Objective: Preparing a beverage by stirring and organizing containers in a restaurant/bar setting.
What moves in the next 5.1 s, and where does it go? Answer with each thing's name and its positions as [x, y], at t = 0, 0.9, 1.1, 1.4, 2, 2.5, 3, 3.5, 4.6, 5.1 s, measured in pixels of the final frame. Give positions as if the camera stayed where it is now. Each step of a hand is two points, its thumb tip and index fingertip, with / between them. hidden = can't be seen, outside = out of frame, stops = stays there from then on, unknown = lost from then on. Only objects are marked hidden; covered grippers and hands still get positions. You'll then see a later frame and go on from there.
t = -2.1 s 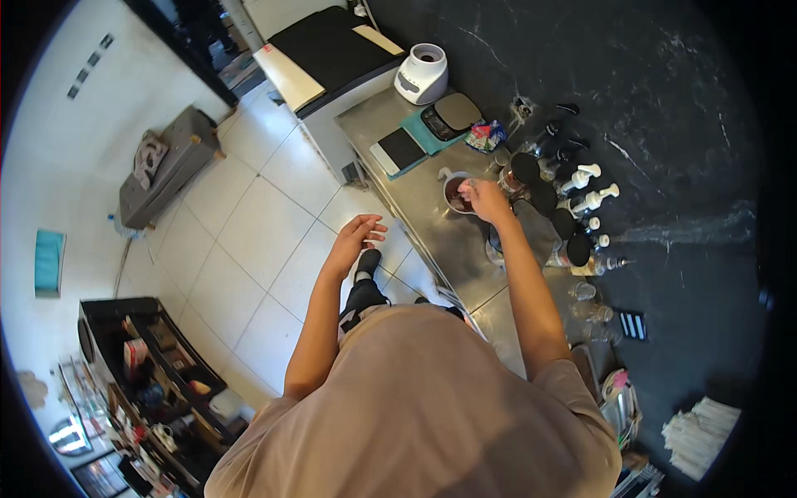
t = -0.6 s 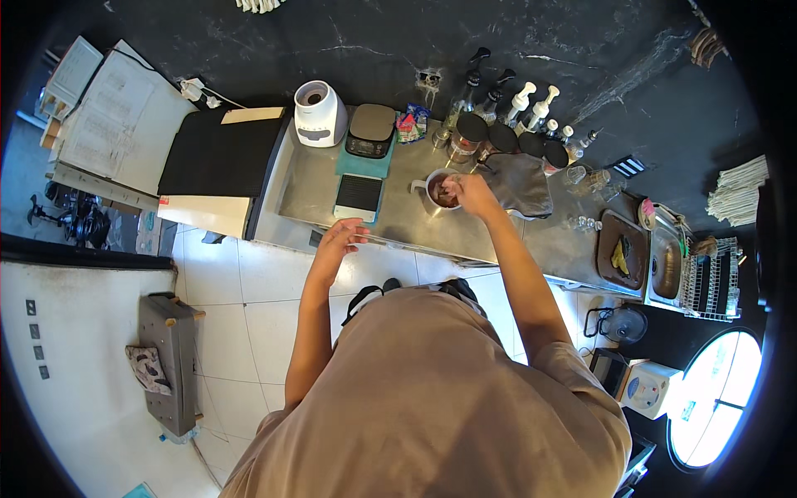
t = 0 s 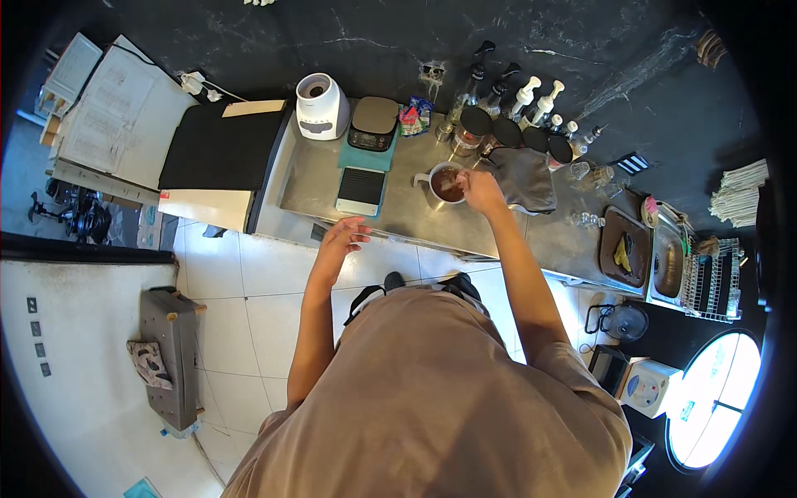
long metal bar spoon: [457, 184] [499, 205] [495, 201] [496, 202] [456, 308] [441, 300] [484, 246] [475, 187] [458, 178] [456, 180]
left hand: [353, 225]/[363, 220] [364, 233]/[373, 229] [368, 246]/[377, 241] [379, 290]/[386, 281] [388, 386]/[386, 394] [325, 360]/[325, 373] [301, 323]/[314, 321] [325, 275]/[336, 272] [340, 237]/[350, 235] [341, 232]/[352, 232]
right hand: [465, 176]/[464, 176] [527, 204]/[517, 204] [529, 210]/[518, 208] [526, 207]/[516, 204] [495, 310]/[484, 310] [484, 299]/[467, 298] [528, 283]/[514, 273] [494, 179]/[488, 183] [461, 170]/[464, 173] [461, 171]/[463, 174]

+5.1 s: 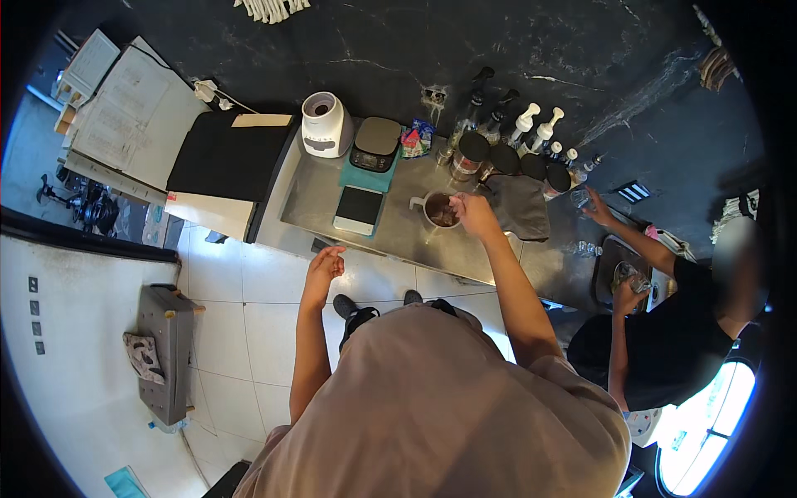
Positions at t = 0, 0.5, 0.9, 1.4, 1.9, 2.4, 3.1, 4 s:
long metal bar spoon: [451, 205] [455, 202] [460, 203] [474, 231] [469, 230] [463, 215] [453, 204] [447, 200]
left hand: [334, 250]/[345, 251] [342, 249]/[352, 248] [381, 218]/[387, 206] [414, 208]/[420, 200] [418, 207]/[420, 206] [404, 202]/[406, 200] stops
right hand: [456, 196]/[458, 199] [458, 194]/[460, 197] [469, 196]/[466, 200] [500, 232]/[488, 234] [491, 233]/[483, 235] [489, 222]/[478, 225] [470, 205]/[465, 210] [457, 200]/[457, 203]

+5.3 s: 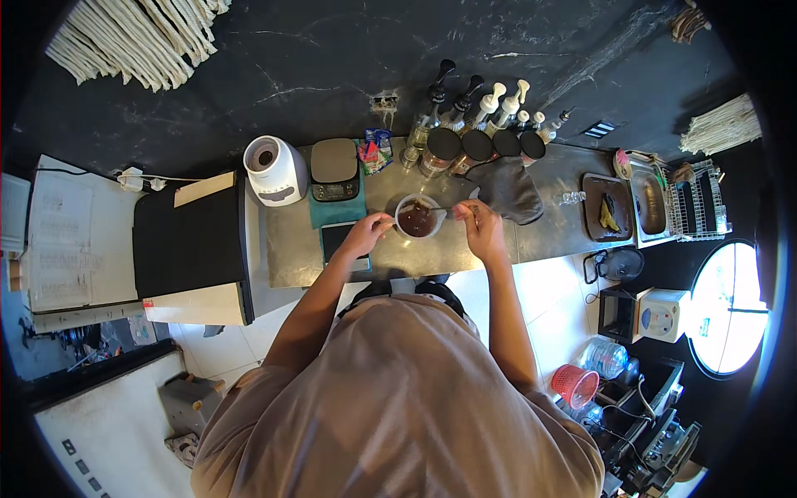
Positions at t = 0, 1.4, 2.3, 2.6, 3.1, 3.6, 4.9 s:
long metal bar spoon: [446, 209] [476, 238] [230, 359] [216, 381] [324, 357] [445, 242] [445, 213]
left hand: [391, 223]/[390, 221] [363, 252]/[361, 250] [237, 436]/[248, 441] [211, 438]/[223, 440] [225, 398]/[228, 399] [286, 329]/[297, 336] [388, 248]/[375, 235]
right hand: [464, 206]/[461, 209] [492, 213]/[486, 216] [250, 342]/[248, 347] [238, 376]/[236, 376] [385, 381]/[370, 374] [479, 241]/[470, 241] [458, 201]/[456, 205]

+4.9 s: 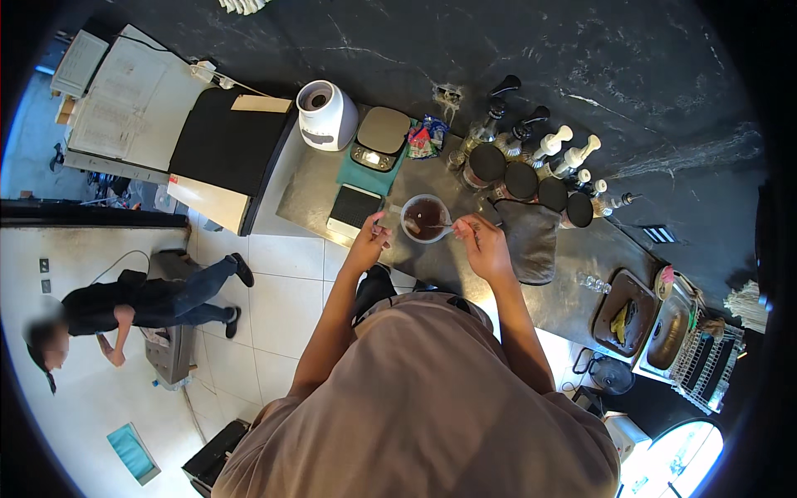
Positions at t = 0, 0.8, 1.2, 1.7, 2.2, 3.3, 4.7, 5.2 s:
left hand: [388, 232]/[384, 214] [398, 210]/[404, 197] [402, 206]/[404, 206] stops
right hand: [464, 223]/[461, 225] [464, 221]/[463, 220] [458, 235]/[459, 235] [453, 233]/[455, 234] [452, 250]/[451, 251] stops

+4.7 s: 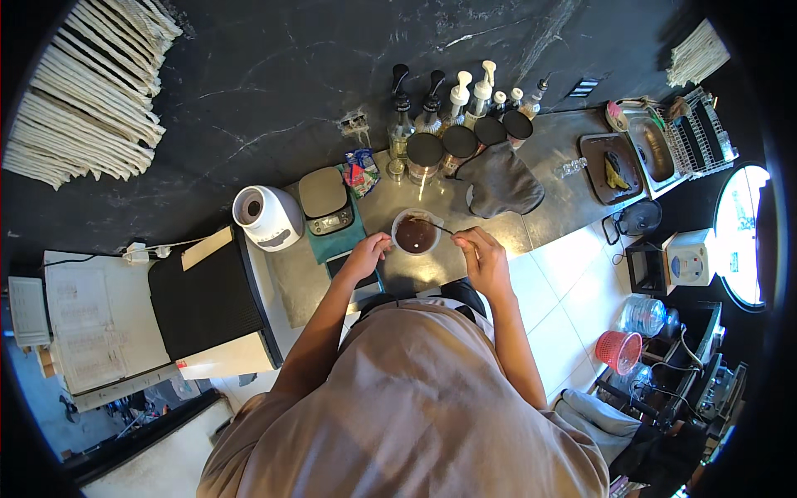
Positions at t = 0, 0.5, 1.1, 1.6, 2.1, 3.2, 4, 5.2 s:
right hand: [461, 241]/[458, 239] [461, 240]/[459, 239] [461, 236]/[457, 234] [460, 235]/[456, 233] [461, 236]/[457, 235] [453, 237]/[450, 234] [447, 235]/[445, 233] [454, 224]/[453, 225]

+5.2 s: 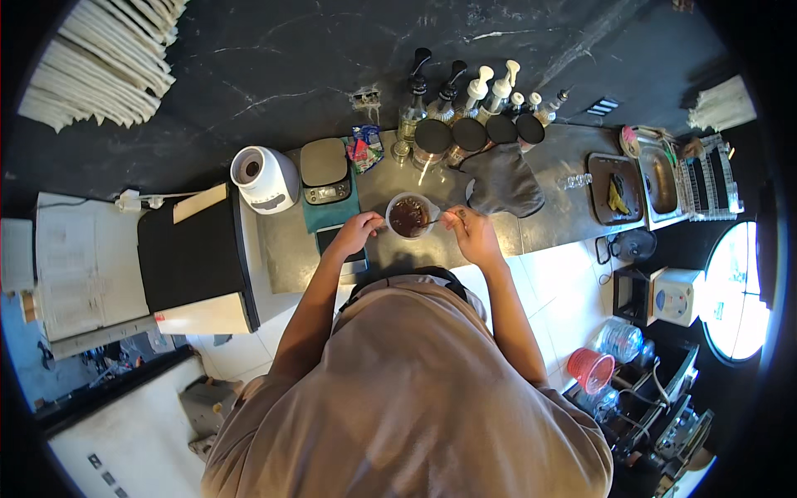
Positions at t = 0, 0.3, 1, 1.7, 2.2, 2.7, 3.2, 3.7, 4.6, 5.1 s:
long metal bar spoon: [436, 220] [438, 201] [431, 205] [441, 208] [436, 211] [431, 201] [437, 205] [439, 198] [445, 200] [452, 201]
right hand: [451, 216]/[450, 216] [454, 197]/[451, 199] [455, 189]/[447, 197] [468, 204]/[460, 211] [455, 197]/[450, 204] [452, 190]/[446, 197] [459, 187]/[453, 196] [460, 184]/[454, 191] [470, 186]/[463, 194] [478, 188]/[470, 195]

